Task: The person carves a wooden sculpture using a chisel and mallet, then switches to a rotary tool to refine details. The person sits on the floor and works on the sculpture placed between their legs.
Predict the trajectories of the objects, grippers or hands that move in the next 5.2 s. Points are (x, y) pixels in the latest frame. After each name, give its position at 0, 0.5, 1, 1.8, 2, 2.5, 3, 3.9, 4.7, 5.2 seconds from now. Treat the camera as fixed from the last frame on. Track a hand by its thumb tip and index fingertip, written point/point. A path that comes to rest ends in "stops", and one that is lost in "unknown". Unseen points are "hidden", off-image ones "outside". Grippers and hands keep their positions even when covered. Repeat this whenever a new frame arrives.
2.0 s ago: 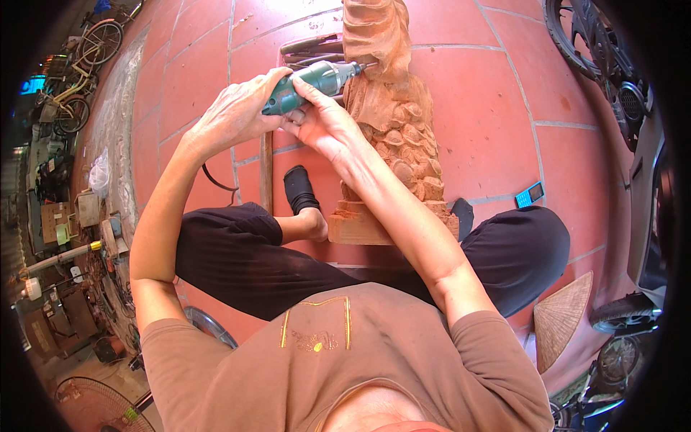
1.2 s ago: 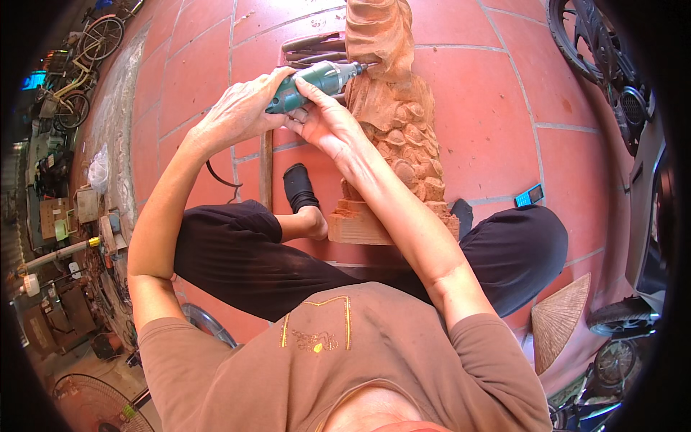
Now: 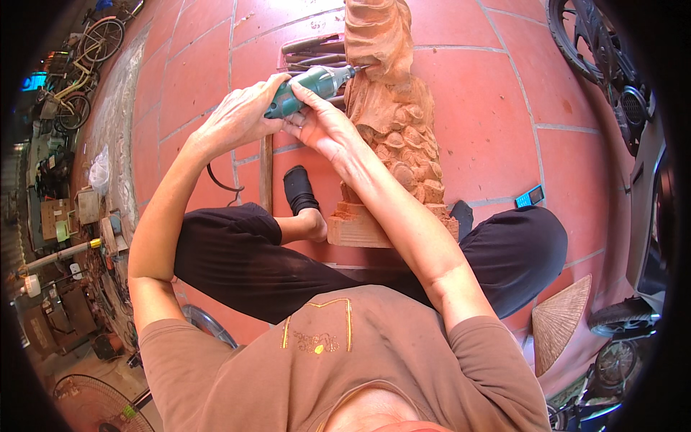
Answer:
left hand: (277, 120)/(286, 77) (275, 120)/(282, 78) (278, 118)/(285, 69) (277, 117)/(287, 72) (279, 121)/(285, 72) (278, 122)/(282, 73) (278, 121)/(281, 74) (275, 120)/(279, 81) (276, 117)/(275, 86) (277, 121)/(270, 93)

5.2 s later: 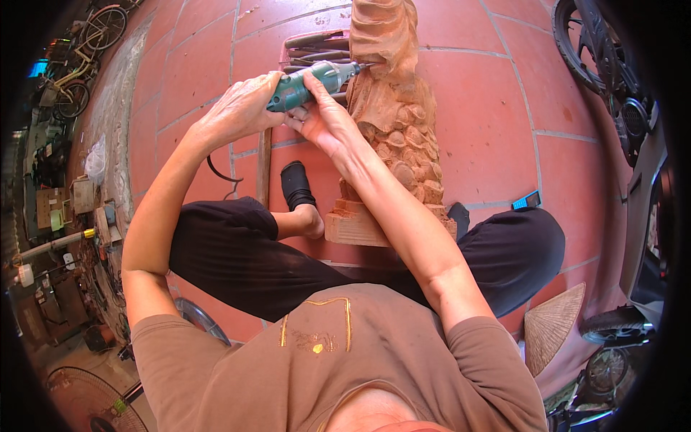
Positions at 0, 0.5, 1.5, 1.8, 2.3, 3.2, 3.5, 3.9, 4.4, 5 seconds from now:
teal rotary tool: (310, 84) (309, 85) (306, 89) (310, 87) (324, 94) (318, 95) (321, 92) (317, 94) (317, 94) (332, 94)
left hand: (280, 115)/(274, 86) (274, 113)/(268, 90) (273, 116)/(272, 87) (273, 116)/(278, 81) (287, 124)/(289, 86) (280, 123)/(280, 93) (282, 118)/(283, 88) (281, 120)/(283, 89) (282, 119)/(283, 89) (292, 115)/(297, 85)
right hand: (307, 73)/(296, 79) (305, 75)/(294, 80) (302, 79)/(291, 85) (305, 79)/(295, 83) (318, 83)/(308, 87) (312, 84)/(303, 88) (316, 81)/(306, 85) (313, 83)/(302, 87) (312, 83)/(302, 86) (328, 81)/(320, 80)

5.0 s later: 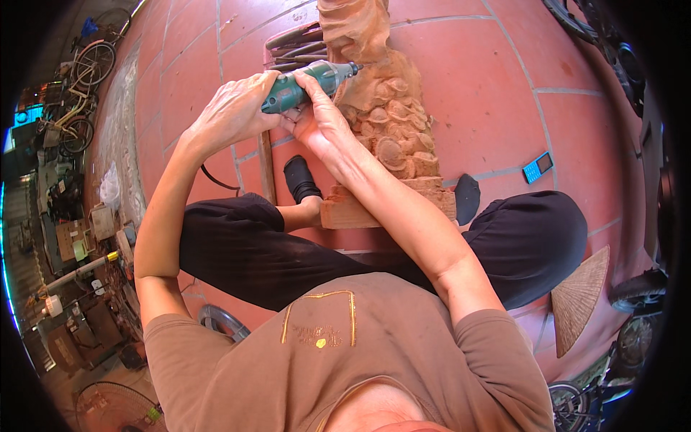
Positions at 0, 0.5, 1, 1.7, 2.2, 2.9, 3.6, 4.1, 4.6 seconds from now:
right hand: (298, 73)/(293, 75) (302, 70)/(295, 73) (298, 70)/(291, 74) (290, 73)/(281, 79) (291, 72)/(283, 78) (288, 74)/(281, 80) (293, 71)/(287, 75) (286, 74)/(280, 82) (300, 70)/(292, 76)

